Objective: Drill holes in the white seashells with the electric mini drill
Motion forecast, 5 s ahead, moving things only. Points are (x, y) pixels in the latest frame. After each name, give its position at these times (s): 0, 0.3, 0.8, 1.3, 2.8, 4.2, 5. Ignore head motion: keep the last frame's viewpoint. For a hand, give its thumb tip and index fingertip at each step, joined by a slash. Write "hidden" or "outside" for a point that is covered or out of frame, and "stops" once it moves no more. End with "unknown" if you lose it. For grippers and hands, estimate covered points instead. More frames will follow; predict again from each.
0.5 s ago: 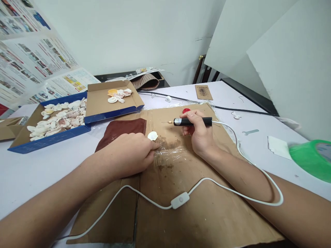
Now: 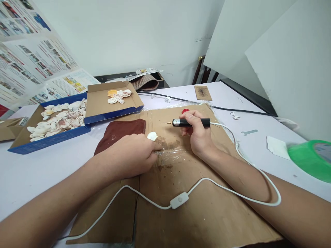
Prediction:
white seashell: (152, 136) (152, 136) (152, 136) (152, 136) (131, 142) hidden (160, 148)
folded dark brown cloth: (122, 131) (122, 131) (122, 131) (122, 131) (122, 131) (150, 164) (152, 157)
left hand: (149, 150)/(158, 149) (149, 149)/(158, 147) (152, 153)/(162, 152) (149, 149)/(163, 150) (131, 143)/(139, 140) (162, 158)/(170, 166) (156, 121)/(153, 124)

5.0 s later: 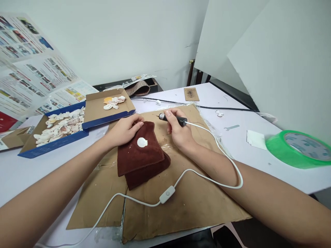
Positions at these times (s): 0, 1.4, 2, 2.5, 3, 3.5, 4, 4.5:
black electric mini drill: (173, 119) (159, 130) (158, 133) (160, 130) (162, 129) (162, 129) (166, 125) (167, 123)
folded dark brown cloth: (142, 154) (135, 150) (139, 157) stops
small clear plastic bag: (98, 138) (98, 138) (98, 138) (85, 136) (102, 156) (103, 154) (105, 149) (105, 149)
left hand: (144, 122)/(143, 125) (157, 165)/(154, 168) (104, 142)/(102, 141) (86, 134)/(83, 140) (94, 134)/(92, 145) (103, 142)/(101, 138) (102, 135)/(101, 135) (145, 147)/(148, 139)
right hand: (165, 110)/(165, 116) (146, 131)/(143, 123) (144, 136)/(140, 127) (145, 131)/(143, 123) (147, 129)/(145, 123) (147, 128)/(145, 122) (155, 124)/(159, 121) (151, 125)/(158, 120)

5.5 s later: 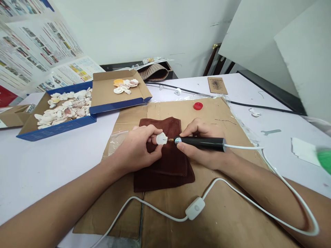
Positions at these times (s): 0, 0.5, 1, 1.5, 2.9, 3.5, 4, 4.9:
black electric mini drill: (199, 143) (198, 143) (198, 143) (197, 143) (202, 128) (203, 127) (204, 128) (206, 125)
left hand: (158, 144)/(161, 137) (159, 144)/(162, 137) (159, 144)/(162, 135) (160, 144)/(162, 137) (162, 139)/(163, 132) (163, 140)/(160, 130) (163, 142)/(162, 128) (165, 144)/(165, 131)
right hand: (176, 143)/(184, 140) (176, 143)/(183, 139) (175, 143)/(184, 139) (175, 144)/(182, 140) (179, 129)/(185, 130) (179, 128)/(186, 128) (179, 130)/(185, 129) (184, 125)/(189, 128)

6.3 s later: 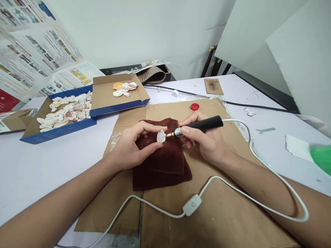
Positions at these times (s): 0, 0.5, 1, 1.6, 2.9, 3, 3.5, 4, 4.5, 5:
black electric mini drill: (199, 127) (215, 128) (205, 144) (200, 142) (194, 144) (194, 144) (194, 145) (198, 140) (206, 137) (201, 139)
white seashell: (161, 136) (156, 130) (157, 129) (158, 131) (162, 137) (161, 137) stops
left hand: (162, 144)/(161, 132) (158, 137)/(155, 122) (159, 135)/(158, 121) (160, 138)/(159, 123) (162, 144)/(162, 131) (161, 144)/(164, 131) (164, 143)/(160, 132) stops
right hand: (177, 127)/(183, 128) (189, 123)/(194, 124) (178, 141)/(182, 139) (175, 140)/(181, 137) (171, 144)/(176, 141) (172, 143)/(176, 139) (172, 145)/(176, 141) (174, 138)/(179, 136) (180, 134)/(187, 133) (177, 137)/(182, 136)

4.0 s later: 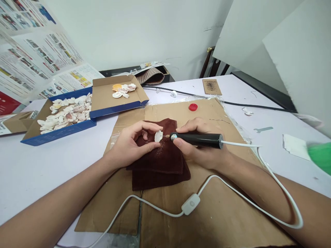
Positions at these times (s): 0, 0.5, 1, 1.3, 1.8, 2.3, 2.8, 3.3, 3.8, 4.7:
black electric mini drill: (195, 139) (203, 137) (198, 138) (198, 138) (196, 139) (191, 141) (191, 141) (191, 141) (191, 140) (197, 135)
left hand: (160, 143)/(159, 131) (162, 144)/(156, 130) (161, 144)/(157, 131) (161, 144)/(157, 129) (161, 144)/(157, 131) (162, 146)/(158, 132) (161, 146)/(160, 132) (161, 144)/(163, 130) (158, 140)/(167, 129) (157, 137)/(159, 125)
right hand: (172, 138)/(177, 136) (178, 134)/(185, 133) (175, 137)/(180, 136) (175, 138)/(179, 136) (174, 138)/(179, 137) (170, 141)/(173, 139) (170, 142)/(174, 139) (170, 141)/(173, 138) (171, 141)/(175, 138) (173, 135)/(179, 132)

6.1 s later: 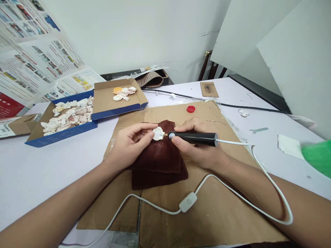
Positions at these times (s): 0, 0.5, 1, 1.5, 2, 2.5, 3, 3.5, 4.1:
black electric mini drill: (192, 138) (187, 148) (182, 155) (180, 159) (183, 153) (189, 147) (193, 138) (194, 133) (193, 130)
white seashell: (158, 134) (157, 134) (156, 138) (157, 140) (156, 140) stops
left hand: (156, 132)/(157, 128) (156, 131)/(150, 130) (151, 136)/(157, 133) (151, 138)/(156, 138) (146, 138)/(156, 137) (151, 136)/(155, 139) (156, 135)/(155, 137) stops
right hand: (172, 137)/(176, 135) (169, 148)/(169, 148) (167, 152)/(174, 158) (165, 156)/(172, 161) (167, 150)/(168, 151) (168, 146)/(170, 143) (170, 141)/(174, 137) (171, 137)/(176, 133) (174, 133)/(178, 132)

